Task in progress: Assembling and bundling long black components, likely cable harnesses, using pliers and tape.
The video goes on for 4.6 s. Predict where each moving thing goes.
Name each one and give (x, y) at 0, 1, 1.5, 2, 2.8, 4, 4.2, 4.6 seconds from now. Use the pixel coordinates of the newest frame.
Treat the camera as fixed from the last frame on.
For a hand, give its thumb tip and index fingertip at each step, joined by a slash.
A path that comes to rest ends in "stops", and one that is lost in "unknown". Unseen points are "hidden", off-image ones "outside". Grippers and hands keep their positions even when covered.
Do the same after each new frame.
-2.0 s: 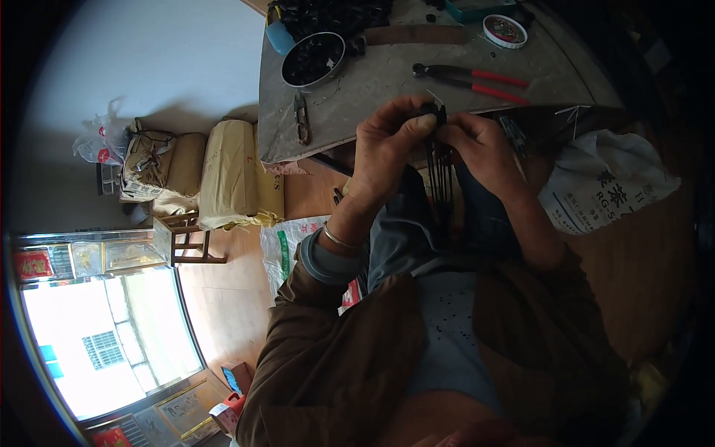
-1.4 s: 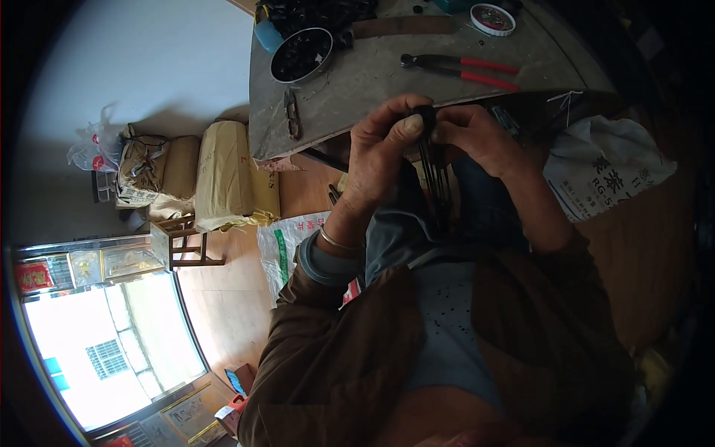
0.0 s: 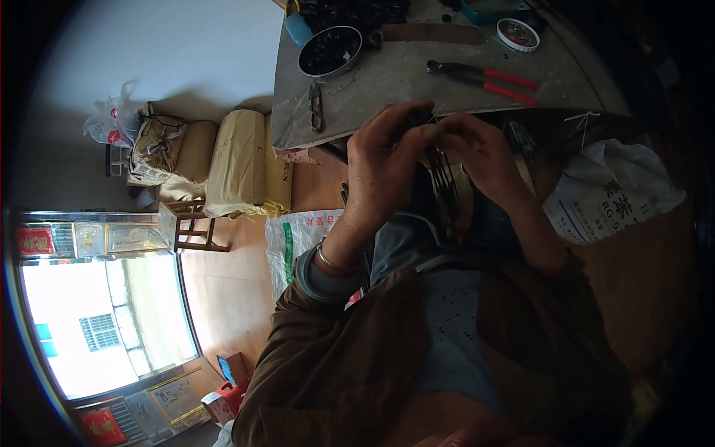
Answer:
black umbrella rib bundle with hub: (441, 179) (436, 195) (423, 198) (411, 202) (419, 199) (419, 205) (406, 202) (406, 210)
red-handled end-cutting pliers: (481, 78) (481, 78) (481, 78) (481, 78) (480, 75) (474, 176) (461, 156) (462, 159)
left hand: (426, 132)/(426, 108) (441, 149)/(439, 135) (398, 133)/(421, 145) (360, 127)/(408, 144) (370, 119)/(418, 133) (377, 114)/(419, 132) (357, 122)/(407, 137) (356, 131)/(403, 147)
right hand: (441, 140)/(438, 135) (443, 156)/(439, 159) (446, 156)/(444, 150) (404, 147)/(402, 110) (485, 84)/(491, 74) (480, 208)/(471, 190) (476, 180)/(471, 171) (470, 179)/(473, 166)

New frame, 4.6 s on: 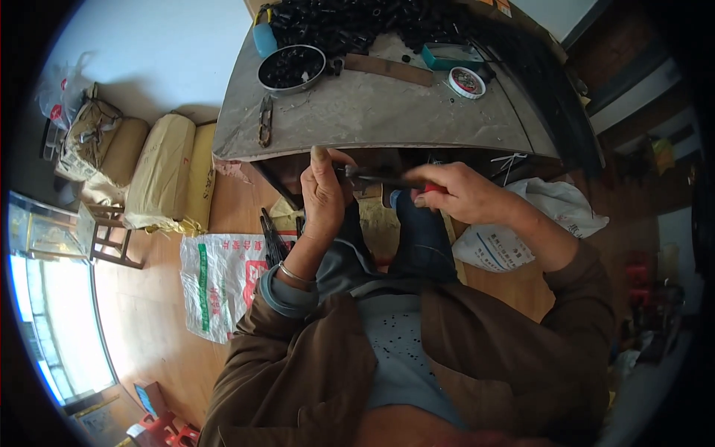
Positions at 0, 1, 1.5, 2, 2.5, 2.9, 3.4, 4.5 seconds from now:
black umbrella rib bundle with hub: (351, 229) (342, 249) (341, 249) (346, 237) (362, 205) (364, 199) (362, 205) (371, 202)
red-handled end-cutting pliers: (411, 184) (410, 195) (409, 200) (411, 198) (470, 72) (473, 64) (481, 59) (490, 60)
left hand: (315, 146)/(353, 169) (327, 140)/(365, 170) (336, 141)/(371, 173) (333, 142)/(371, 169) (333, 137)/(371, 162) (331, 131)/(371, 156) (325, 135)/(371, 158) (351, 144)/(374, 140)
right hand: (415, 204)/(417, 193) (411, 208)/(412, 204) (407, 214)/(416, 229) (406, 206)/(418, 221) (471, 80)/(475, 75) (470, 71)/(476, 70) (476, 67)/(480, 77) (480, 65)/(483, 76)

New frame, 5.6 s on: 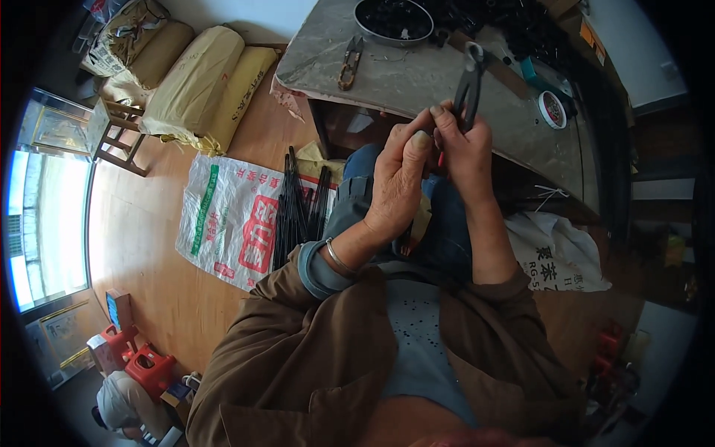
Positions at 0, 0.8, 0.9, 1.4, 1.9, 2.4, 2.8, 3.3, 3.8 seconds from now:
black umbrella rib bundle with hub: (411, 223) (391, 218) (391, 218) (383, 218) (384, 227) (395, 227) (399, 232) (394, 242) (245, 157)
red-handled end-cutting pliers: (464, 110) (427, 125) (426, 125) (404, 160) (452, 206) (468, 208) (493, 205) (488, 212) (505, 123)
left hand: (424, 135)/(434, 112) (385, 124)/(410, 110) (386, 124)/(411, 111) (375, 114)/(405, 115) (387, 103)/(427, 151) (408, 108)/(434, 148) (423, 108)/(443, 150) (442, 121)/(449, 166) (65, 64)/(112, 30)
right hand: (437, 106)/(435, 113) (416, 119)/(413, 141) (417, 118)/(414, 142) (399, 154)/(398, 140) (451, 213)/(437, 198) (458, 211)/(452, 206) (478, 208)/(478, 212) (477, 216)/(473, 216) (498, 126)/(517, 113)

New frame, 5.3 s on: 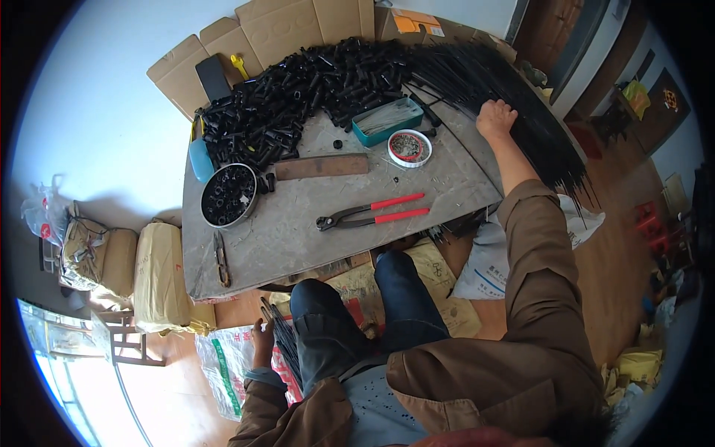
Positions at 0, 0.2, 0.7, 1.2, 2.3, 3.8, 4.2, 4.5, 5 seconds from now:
bundle of long black umbrella ribs: hidden hidden hidden (481, 18) (290, 176) (319, 121) (305, 135) (337, 132) (279, 156)
single long black umbrella rib: hidden hidden hidden hidden (484, 198) (468, 145) (473, 152) (453, 206) hidden
left hand: (272, 321)/(261, 319) (272, 328)/(262, 326) (273, 330)/(268, 329) (291, 316)/(297, 314) (243, 105)/(287, 114) (310, 63)/(328, 64) (295, 67)/(323, 71) (323, 83)/(347, 83) (267, 116)/(289, 100)
right hand: (491, 113)/(491, 109) (488, 109)/(491, 106) (493, 107)/(498, 108) (488, 34)/(497, 47) (362, 250)/(366, 249) (474, 123)/(478, 125) (466, 106)/(467, 113) (384, 124)/(379, 125) (375, 210)/(374, 190)

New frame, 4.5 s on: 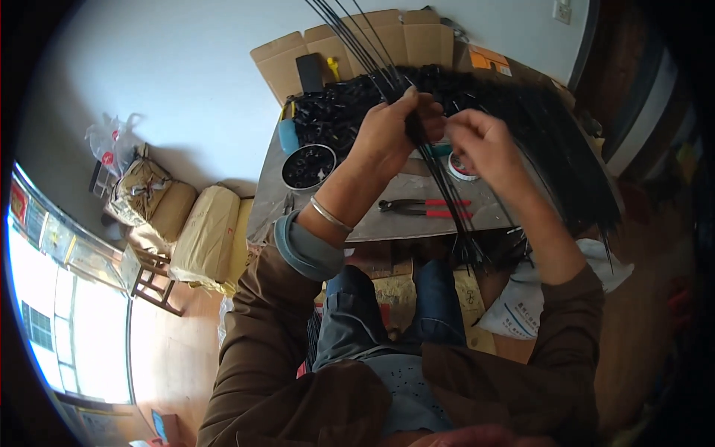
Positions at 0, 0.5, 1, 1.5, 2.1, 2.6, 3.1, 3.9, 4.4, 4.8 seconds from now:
red-handled end-cutting pliers: (426, 208) (424, 200) (437, 196) (453, 191) stops
bundle of long black umbrella ribs: (416, 129) (371, 135) (377, 174) (381, 193) (383, 200) (378, 193) (376, 187) (380, 196) stops
left hand: (412, 92)/(427, 97) (371, 104)/(386, 99) (382, 177)/(405, 170) (392, 212)/(404, 206) (397, 240)/(385, 185) (390, 189)/(398, 164) (388, 173)/(396, 165) (394, 177)/(401, 169) (391, 173)/(398, 166) (391, 172)/(397, 164)
right hand: (448, 128)/(446, 129) (430, 205)/(432, 189) (391, 181)/(387, 158) (417, 139)/(401, 118) (368, 185)/(355, 188) (371, 207)/(361, 204) (449, 137)/(451, 136) (369, 145)/(365, 143) (410, 153)/(404, 147) (410, 155)/(405, 149)

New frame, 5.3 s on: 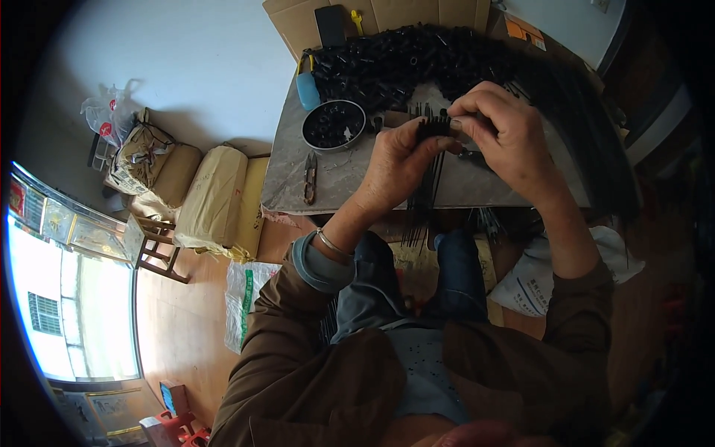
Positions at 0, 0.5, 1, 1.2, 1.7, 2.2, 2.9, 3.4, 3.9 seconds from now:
bundle of long black umbrella ribs: (430, 165) (429, 168) (426, 167) (425, 174) (436, 170) (436, 163) (447, 184) (454, 181) (464, 188)
left hand: (445, 140)/(452, 133) (450, 150)/(449, 138) (441, 157)/(435, 132) (454, 161)/(452, 147) (442, 214)/(441, 166) (443, 222)/(432, 159) (444, 222)/(441, 163) stops
right hand: (463, 120)/(461, 112) (460, 127)/(468, 121) (434, 136)/(453, 117) (416, 121)/(434, 108) (489, 66)/(489, 68) (494, 105)/(496, 102) (422, 98)/(424, 95) (455, 113)/(454, 109) (453, 114)/(448, 110)

